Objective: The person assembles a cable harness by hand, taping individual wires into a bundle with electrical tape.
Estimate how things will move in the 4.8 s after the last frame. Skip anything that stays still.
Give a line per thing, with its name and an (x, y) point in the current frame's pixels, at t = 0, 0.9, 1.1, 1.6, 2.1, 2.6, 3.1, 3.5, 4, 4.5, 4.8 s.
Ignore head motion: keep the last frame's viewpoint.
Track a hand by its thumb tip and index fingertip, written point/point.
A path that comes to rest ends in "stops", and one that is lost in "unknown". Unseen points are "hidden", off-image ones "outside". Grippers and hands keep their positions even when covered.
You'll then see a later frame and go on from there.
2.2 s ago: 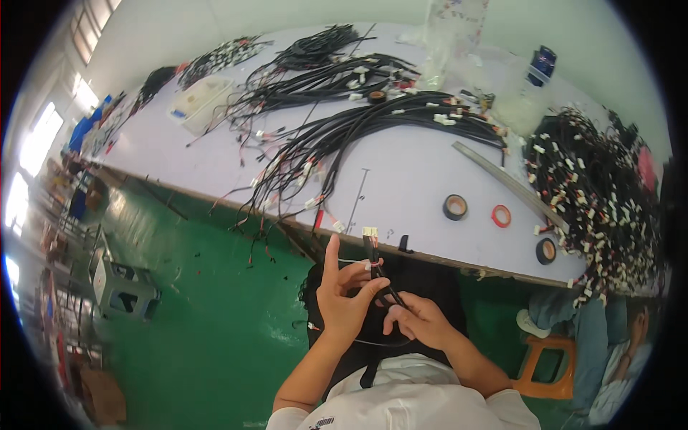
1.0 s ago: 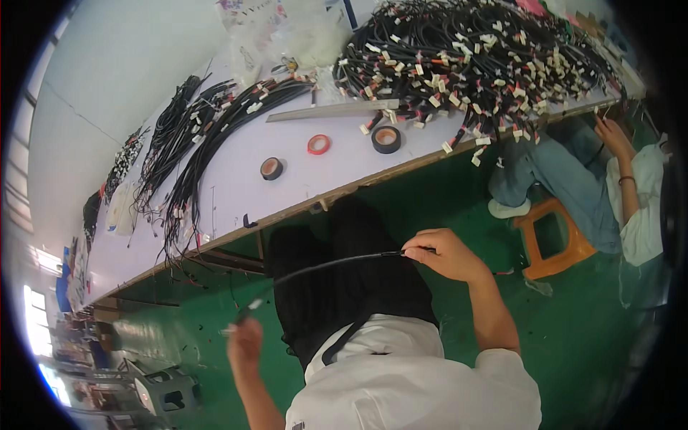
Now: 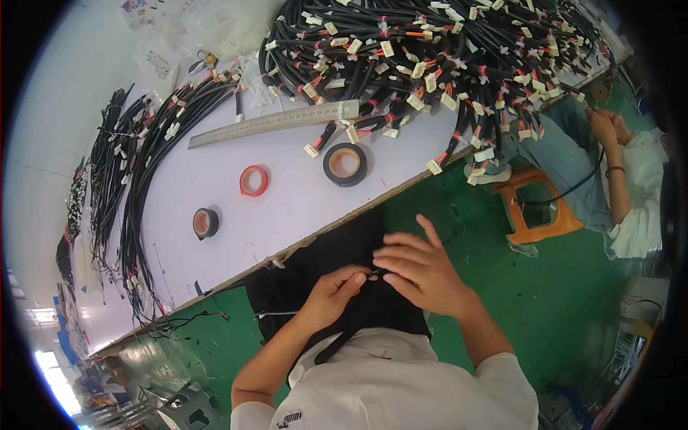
black cable harness with white connectors: (372, 274) (334, 313) (332, 314) (335, 318) (336, 317) (326, 296) (303, 293) (317, 298) (313, 312) stops
black electrical tape roll: (205, 223) (205, 223) (205, 223) (205, 223) (205, 223) (205, 223) (245, 254) (278, 277) (317, 301) (318, 307) (320, 307)
left hand: (362, 277)/(370, 275) (331, 318)/(333, 310) (329, 320)/(327, 312) (334, 324)/(329, 317) (335, 323)/(331, 321) (325, 300)/(328, 307) (300, 298)/(312, 308) (312, 304)/(321, 312) (309, 313)/(317, 324) (309, 317)/(316, 329) (311, 319)/(316, 330)
right hand: (397, 274)/(386, 259) (342, 314)/(344, 309) (340, 316)/(340, 312) (343, 319)/(344, 315) (344, 317)/(347, 313) (249, 241)/(216, 227) (266, 263)/(250, 260) (339, 297)/(332, 305) (320, 315)/(303, 286) (327, 324)/(310, 298) (330, 325)/(311, 300)

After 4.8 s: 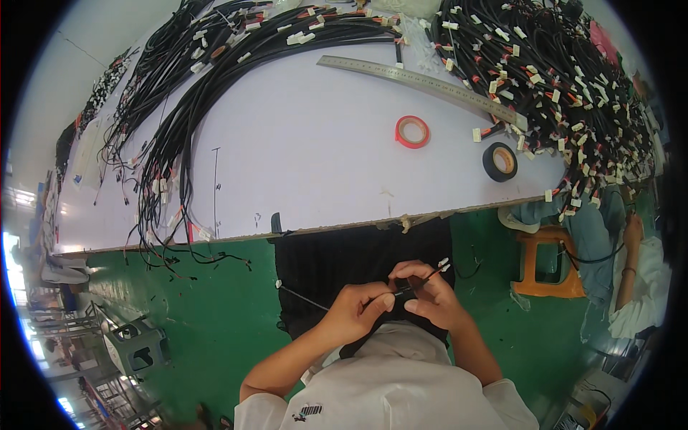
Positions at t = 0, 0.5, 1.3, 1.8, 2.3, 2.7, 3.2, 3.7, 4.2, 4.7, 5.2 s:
black cable harness with white connectors: (393, 293) (393, 290) (322, 300) (355, 339) (312, 306) (360, 339) (378, 296) (381, 294) (385, 301) (378, 299) (361, 289)
black electrical tape roll: (403, 287) (405, 293) (392, 272) (389, 278) (385, 280) (382, 276) (405, 306) (390, 276) (407, 297) (385, 282) (386, 292)
left hand: (392, 297)/(387, 311) (392, 294)/(388, 304) (384, 290)/(379, 294) (380, 296)/(381, 312) (378, 298)/(373, 301) (375, 296)/(375, 316) (376, 300)/(378, 300) (379, 301)/(383, 295) (382, 302)/(382, 302) (377, 301)/(378, 297) (362, 293)/(361, 289)
right hand: (406, 308)/(399, 277) (408, 311)/(399, 282) (429, 277)/(414, 236) (390, 303)/(377, 264) (416, 303)/(399, 302) (393, 309)/(390, 256) (407, 315)/(395, 295) (424, 321)/(414, 322) (393, 315)/(387, 286) (420, 326)/(409, 332) (374, 298)/(367, 283)

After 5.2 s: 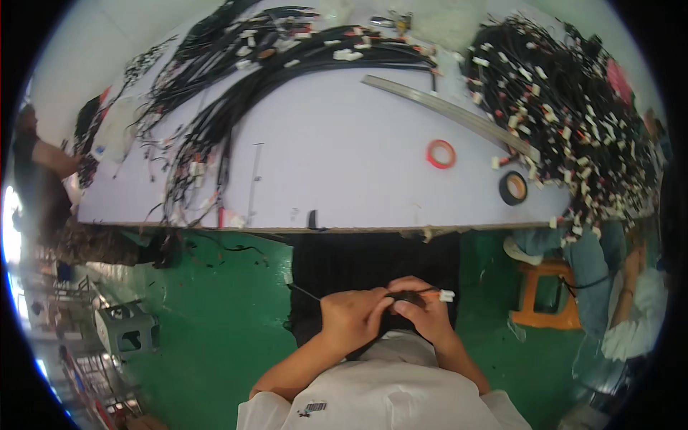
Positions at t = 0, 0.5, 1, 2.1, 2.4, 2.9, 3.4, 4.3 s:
black cable harness with white connectors: (387, 295) (386, 269) (381, 283) (251, 330) (202, 326) (236, 292) (291, 254) (248, 280)
black electrical tape roll: (407, 301) hidden hidden (411, 150) stops
left hand: (388, 299)/(387, 295) (364, 268)/(362, 265) (372, 290)/(384, 290) (149, 326)/(169, 321) (97, 319)/(97, 309) (126, 277)/(129, 261) (131, 268)/(132, 253) (131, 278)/(128, 272)
right hand: (396, 306)/(392, 291) (396, 324)/(399, 338) (399, 157)/(404, 154) (306, 332)/(300, 326) (358, 332)/(341, 305) (408, 298)/(385, 259) (438, 242)/(407, 220) (440, 271)/(420, 251)

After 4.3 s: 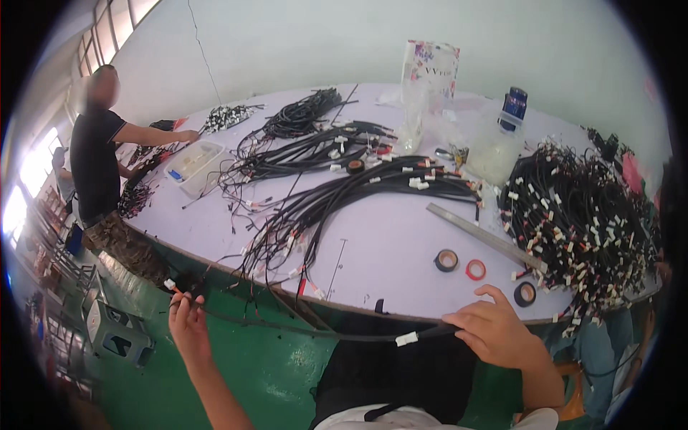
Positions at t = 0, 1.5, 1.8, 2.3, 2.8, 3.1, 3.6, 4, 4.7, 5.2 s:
left hand: (180, 302)/(178, 296) (398, 331)/(397, 310) (398, 342)/(394, 317) (398, 343)/(394, 324) (409, 345)/(401, 329) (412, 347)/(405, 331) (416, 344)/(411, 328) (441, 341)/(440, 328) (471, 343)/(468, 323) (456, 354)/(455, 330)
right hand: (460, 338)/(449, 323) (420, 322)/(399, 317) (414, 326)/(393, 323) (418, 328)/(387, 324) (421, 328)/(392, 326) (423, 329)/(396, 324) (431, 330)/(406, 323) (448, 334)/(439, 324) (474, 339)/(464, 323) (458, 343)/(443, 330)

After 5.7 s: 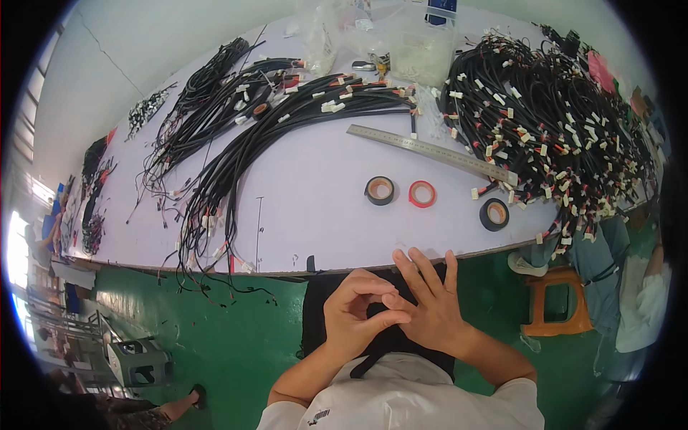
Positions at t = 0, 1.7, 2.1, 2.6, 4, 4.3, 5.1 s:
black cable harness with white connectors: hidden hidden hidden hidden (274, 121) (263, 117) (249, 104)
left hand: (406, 315)/(391, 287) (322, 273)/(338, 290) (302, 275)/(328, 283) (230, 218)/(213, 204) (238, 200)/(231, 194) (219, 180)/(216, 176) (212, 158)/(214, 166)
right hand: (391, 302)/(375, 288) (342, 294)/(329, 278) (331, 289)/(310, 275) (349, 76)/(346, 73) (342, 83)/(340, 80) (334, 89)/(335, 87) (248, 22)/(242, 11)

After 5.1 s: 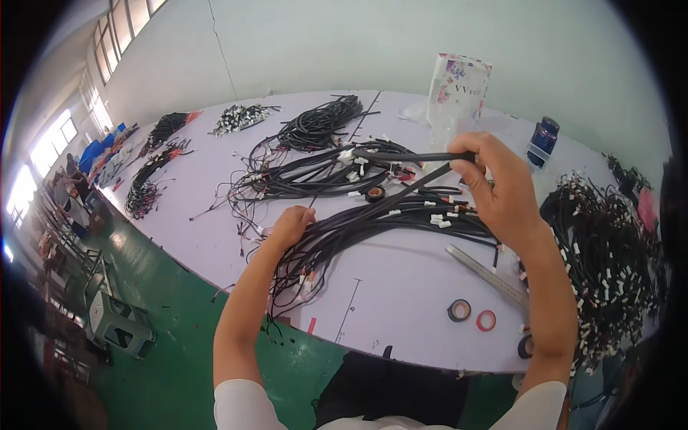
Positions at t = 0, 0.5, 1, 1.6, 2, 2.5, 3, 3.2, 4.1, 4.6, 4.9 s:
black cable harness with white connectors: (389, 200) (408, 243) (400, 399) (420, 406) stops
left hand: (314, 214)/(311, 220) (270, 199)/(267, 192) (316, 420)/(322, 402) (415, 413)/(420, 401) (413, 409)/(416, 405) (410, 405)/(413, 395) (414, 412)/(419, 406) (419, 409)/(419, 407) (412, 410)/(413, 409) (413, 410)/(413, 412) (414, 411)/(413, 417)
right hand: (459, 164)/(460, 153) (524, 276)/(528, 265) (434, 400)/(435, 391) (431, 408)/(433, 400) (435, 409)/(435, 400) (436, 404)/(433, 403) (428, 406)/(427, 407) (428, 408)/(423, 409) (429, 410)/(427, 408) (422, 410)/(419, 406) (428, 408)/(424, 405)

